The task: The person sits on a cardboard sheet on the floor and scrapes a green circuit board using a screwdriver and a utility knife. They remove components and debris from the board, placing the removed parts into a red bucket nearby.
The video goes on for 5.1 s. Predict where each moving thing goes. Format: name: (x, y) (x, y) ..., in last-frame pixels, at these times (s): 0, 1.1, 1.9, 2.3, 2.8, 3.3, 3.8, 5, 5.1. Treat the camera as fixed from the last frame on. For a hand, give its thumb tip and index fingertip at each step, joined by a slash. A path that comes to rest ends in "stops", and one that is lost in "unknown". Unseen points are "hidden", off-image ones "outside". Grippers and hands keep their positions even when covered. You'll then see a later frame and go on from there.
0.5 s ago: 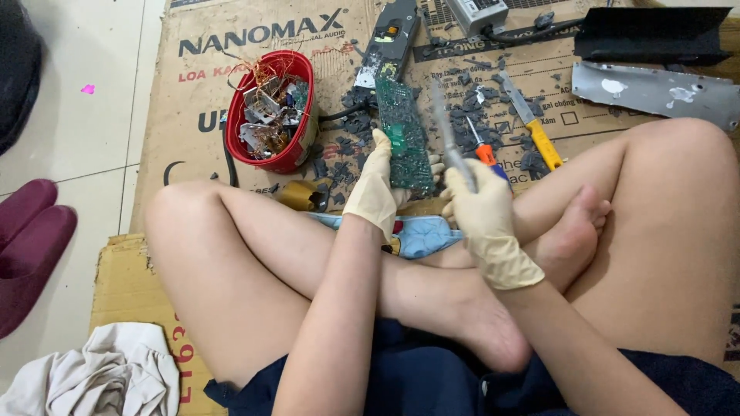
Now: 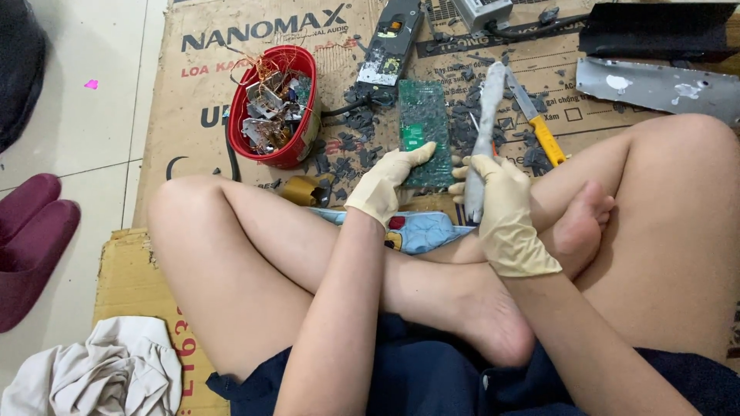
green circuit board: (424, 134) (410, 151) (407, 155) (411, 153) (405, 156) (408, 152) (410, 155) (402, 160) (389, 146)
gray metal knife-like scraper: (483, 139) (448, 130) stops
yellow-handled knife: (536, 119) (542, 73) (440, 186) (455, 190) (446, 186) (444, 181) (441, 179) (437, 162) (423, 156)
left hand: (439, 143)/(430, 151) (427, 169)/(400, 175) (405, 169)/(389, 177) (407, 168)/(393, 176) (402, 172)/(390, 178) (402, 164)/(390, 172) (405, 170)/(393, 176) (399, 180)/(381, 183) (374, 154)/(382, 167)
right hand: (473, 156)/(478, 154) (532, 84)/(546, 85) (441, 191)/(437, 188) (449, 201)/(448, 180) (443, 182)/(446, 167) (451, 206)/(441, 174) (461, 207)/(447, 168) (444, 174)/(426, 156) (442, 180)/(423, 159)

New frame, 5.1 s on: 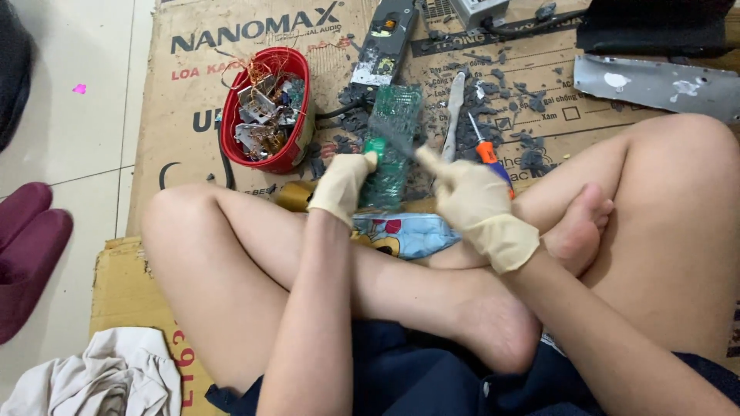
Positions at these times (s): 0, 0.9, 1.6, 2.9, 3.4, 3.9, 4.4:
green circuit board: (388, 148) (386, 167) (388, 167) (394, 180) (395, 172) stops
yellow-handled knife: (423, 159) (415, 163) (430, 170) (426, 166) (429, 174) (431, 173) (441, 163)
left hand: (373, 156)/(381, 169) (392, 179)/(370, 188) (394, 183)/(361, 190) (397, 206)/(364, 190) (398, 175)/(374, 177) (376, 175)/(380, 183) (400, 183)/(370, 187)
right hand: (442, 182)/(422, 161) (431, 188)/(414, 152) (445, 181)/(427, 156) (434, 177)/(431, 162) (439, 176)/(441, 172) (437, 176)/(437, 173) (447, 165)/(448, 163)

